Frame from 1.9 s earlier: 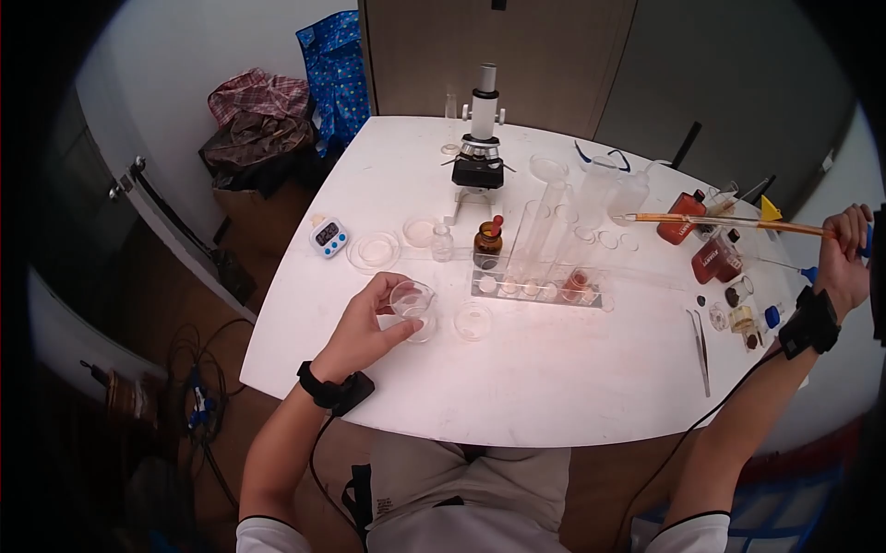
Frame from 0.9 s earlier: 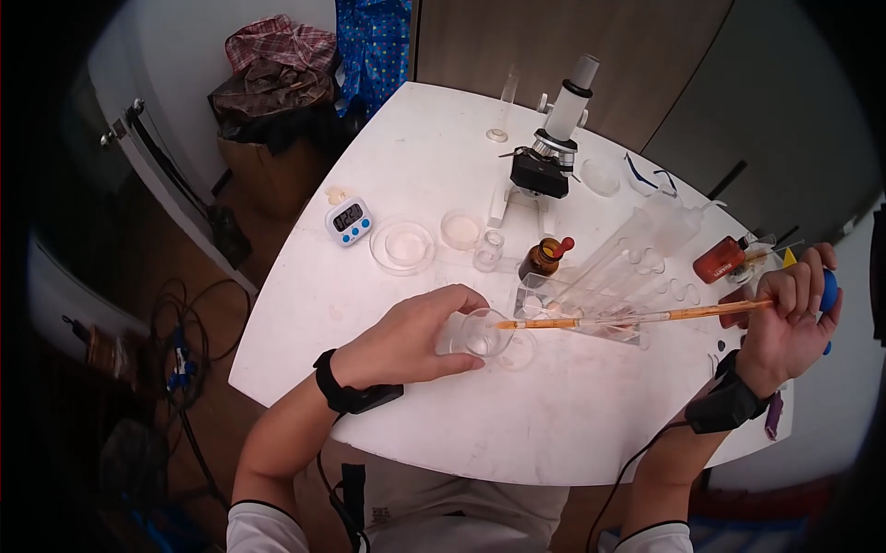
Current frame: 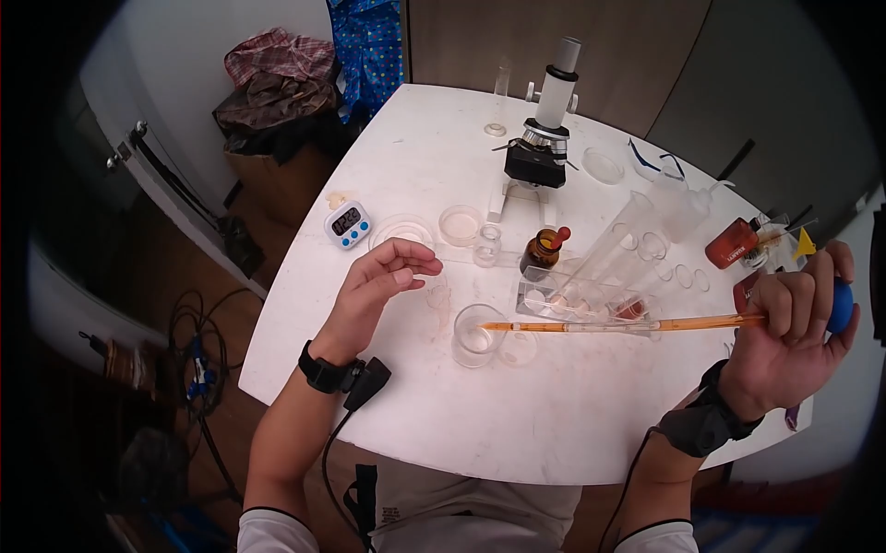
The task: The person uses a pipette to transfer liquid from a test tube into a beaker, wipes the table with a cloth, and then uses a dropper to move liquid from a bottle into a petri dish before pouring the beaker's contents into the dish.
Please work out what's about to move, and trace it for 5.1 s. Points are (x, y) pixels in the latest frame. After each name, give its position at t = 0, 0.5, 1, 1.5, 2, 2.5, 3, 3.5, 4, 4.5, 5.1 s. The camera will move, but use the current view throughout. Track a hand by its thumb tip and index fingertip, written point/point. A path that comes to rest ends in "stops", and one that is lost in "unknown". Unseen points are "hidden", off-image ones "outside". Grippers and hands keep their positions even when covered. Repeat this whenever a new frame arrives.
glass pipette with blue bulb: (676, 325) (690, 330) (686, 328) (696, 328) (700, 330) (699, 334) (701, 333) (700, 333) (722, 310) (809, 294) (828, 291)
left hand: (404, 270)/(433, 257) (412, 271)/(424, 259) (422, 277)/(431, 271) (424, 280)/(434, 275) (425, 281)/(435, 278) unknown
right hand: (856, 303)/(844, 274) (857, 319)/(847, 279) (856, 319)/(849, 237) unknown

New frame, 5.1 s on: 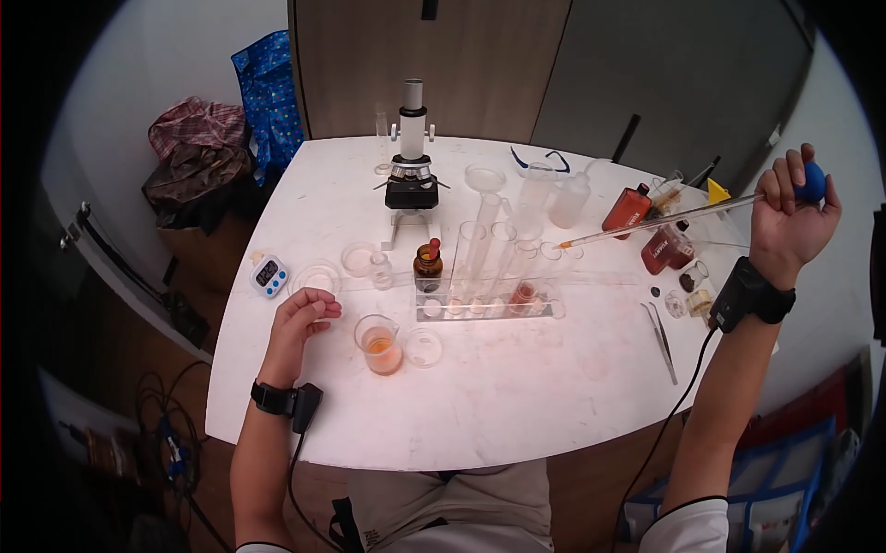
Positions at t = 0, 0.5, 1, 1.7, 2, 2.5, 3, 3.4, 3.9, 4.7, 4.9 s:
glass pipette with blue bulb: (699, 213) (616, 201) (590, 218) (586, 212) stops
purple cloth: (746, 336) (746, 336) (746, 336) (746, 336) (746, 336) (747, 330) (774, 349) (788, 390) (566, 452) (491, 461) (455, 466)
left hand: (320, 303)/(331, 301) (309, 298)/(324, 299) (313, 299)/(327, 301) (314, 297)/(327, 298) (308, 297)/(324, 295) (289, 285)/(303, 281) (339, 326)/(332, 293) (456, 433)/(458, 372) (570, 433)/(528, 424) (473, 441)/(458, 440) (450, 442)/(418, 446)
right hand: (822, 177)/(804, 149) (721, 98)/(690, 86) (669, 117)/(640, 117) (723, 166)/(684, 145) (779, 290)/(774, 278) (743, 348)/(752, 341) (802, 346)/(804, 345) (828, 366)/(825, 365) (612, 398)/(588, 403) (525, 423)/(514, 421) (483, 436)/(474, 433)

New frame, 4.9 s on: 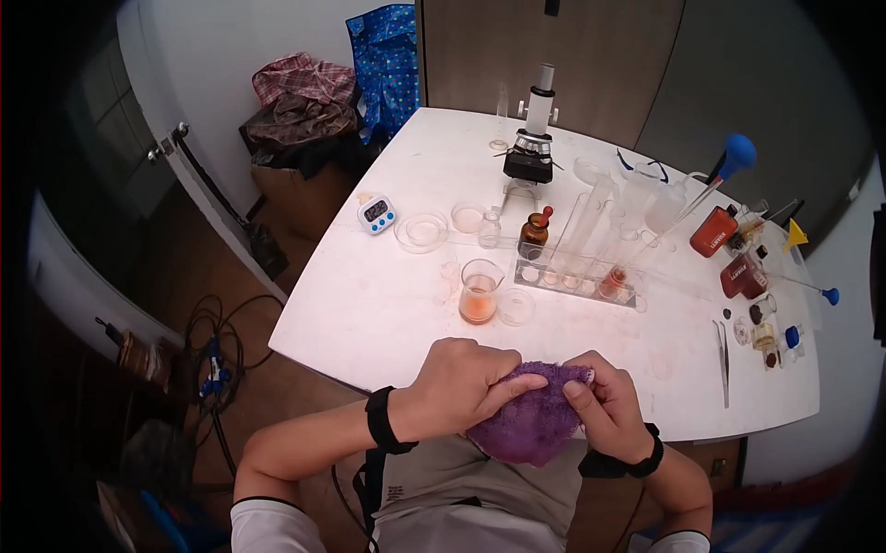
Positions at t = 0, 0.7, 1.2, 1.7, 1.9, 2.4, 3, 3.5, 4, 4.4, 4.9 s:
purple cloth: (530, 413) (498, 390) (486, 393) (364, 286) (355, 303) (356, 301) (355, 321) (355, 314) stops
left hand: (536, 383)/(502, 384) (347, 258)/(480, 334) (464, 364)/(460, 360) (362, 300)/(356, 297) (338, 278)/(330, 287) (383, 297)/(368, 288) (393, 304)/(383, 297) (377, 318)/(369, 314) (379, 304)/(359, 302) (358, 270)/(363, 305) (377, 307)/(368, 292)
right hand: (568, 384)/(558, 382) (542, 346)/(523, 348) (507, 375)/(499, 359) (553, 389)/(544, 370) (562, 392)/(554, 374) (591, 379)/(585, 362) (630, 371)/(625, 356) (646, 365)/(641, 351) unknown

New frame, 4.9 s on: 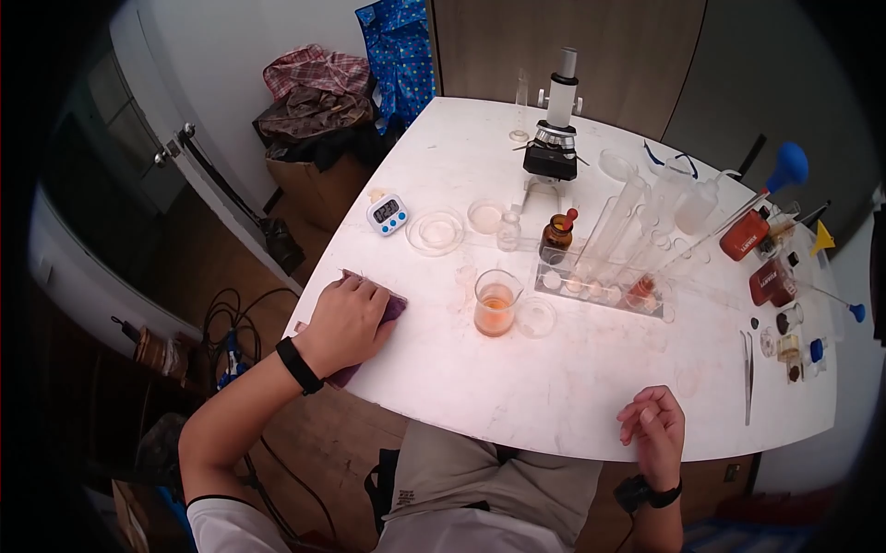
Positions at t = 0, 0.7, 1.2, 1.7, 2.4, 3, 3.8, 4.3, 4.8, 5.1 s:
purple cloth: (356, 325) (413, 307) (423, 302) (402, 318) (402, 318) (384, 317) (492, 503) (775, 479) (818, 398) (815, 395)
left hand: (386, 318)/(375, 302) (450, 300)/(448, 293) (458, 295)/(456, 285) (418, 277)/(419, 287) (430, 296)/(416, 293) (405, 338)/(405, 319) (445, 496)/(472, 482) (559, 455)/(539, 453) (537, 408)/(540, 411) (467, 396)/(491, 398)

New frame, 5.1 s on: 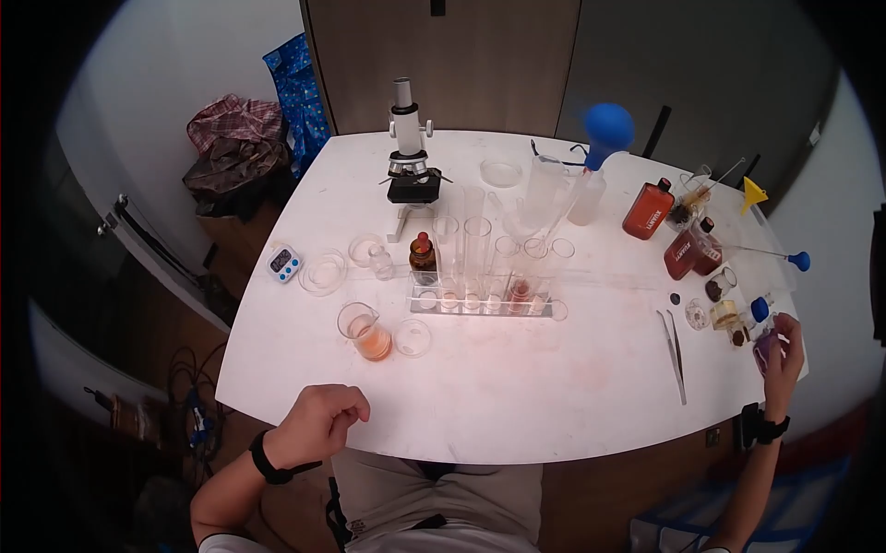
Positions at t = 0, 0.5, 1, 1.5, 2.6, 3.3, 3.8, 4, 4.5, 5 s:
glass pipette with blue bulb: (566, 207) (566, 207) (562, 218) (546, 209) (555, 204) (558, 209) (556, 203) (555, 199) (560, 192) (575, 183)
small glass beaker: (365, 332) (365, 332) (365, 332) (365, 332) (350, 317) stops
left hand: (341, 415)/(360, 416) (292, 310)/(286, 341) (315, 280)/(322, 272) (347, 339)/(353, 291) (354, 327)/(348, 298) (357, 326)/(354, 295) (333, 300)/(343, 278) (303, 268)/(315, 286) (303, 288)/(310, 283) (319, 293)/(322, 270)
right hand: (775, 337)/(778, 318) (693, 184)/(666, 151) (637, 119)/(582, 102) (604, 80)/(552, 105) (581, 84)/(553, 90) (592, 91)/(565, 97) (596, 69)/(560, 88) (609, 54)/(568, 75) (634, 36)/(584, 59) (665, 24)/(611, 41)

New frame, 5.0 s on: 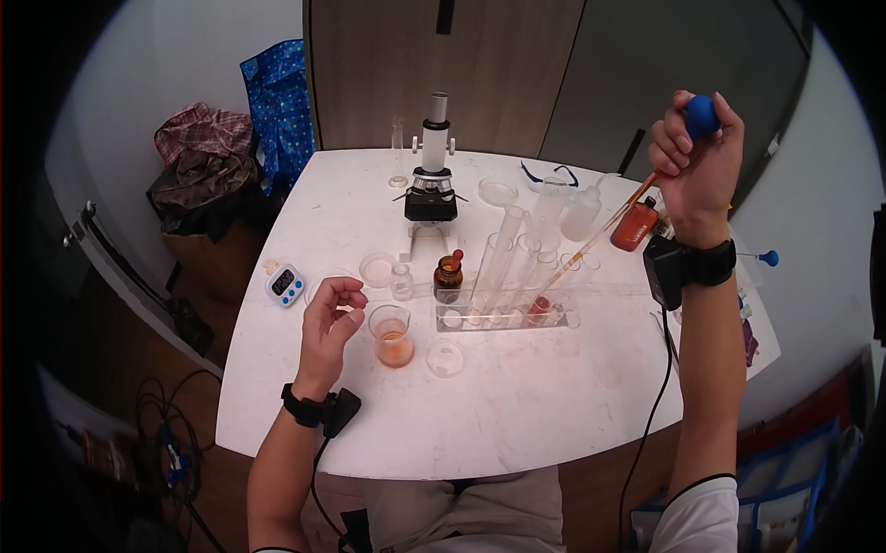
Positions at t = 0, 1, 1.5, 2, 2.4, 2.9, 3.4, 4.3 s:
glass pipette with blue bulb: (627, 206) (663, 193) (659, 193) (669, 192) (686, 191) (710, 183) (517, 231) (463, 243)
left hand: (362, 315)/(361, 290) (396, 347)/(390, 312) (395, 342)/(389, 309) (397, 344)/(390, 306) (398, 344)/(389, 313) (405, 354)/(398, 318) (330, 284)/(340, 309) (320, 310)/(326, 295)
right hand: (717, 98)/(681, 105) (771, 89)/(734, 86) (769, 88)/(731, 85) (781, 90)/(744, 85) (805, 99)/(772, 88) unknown

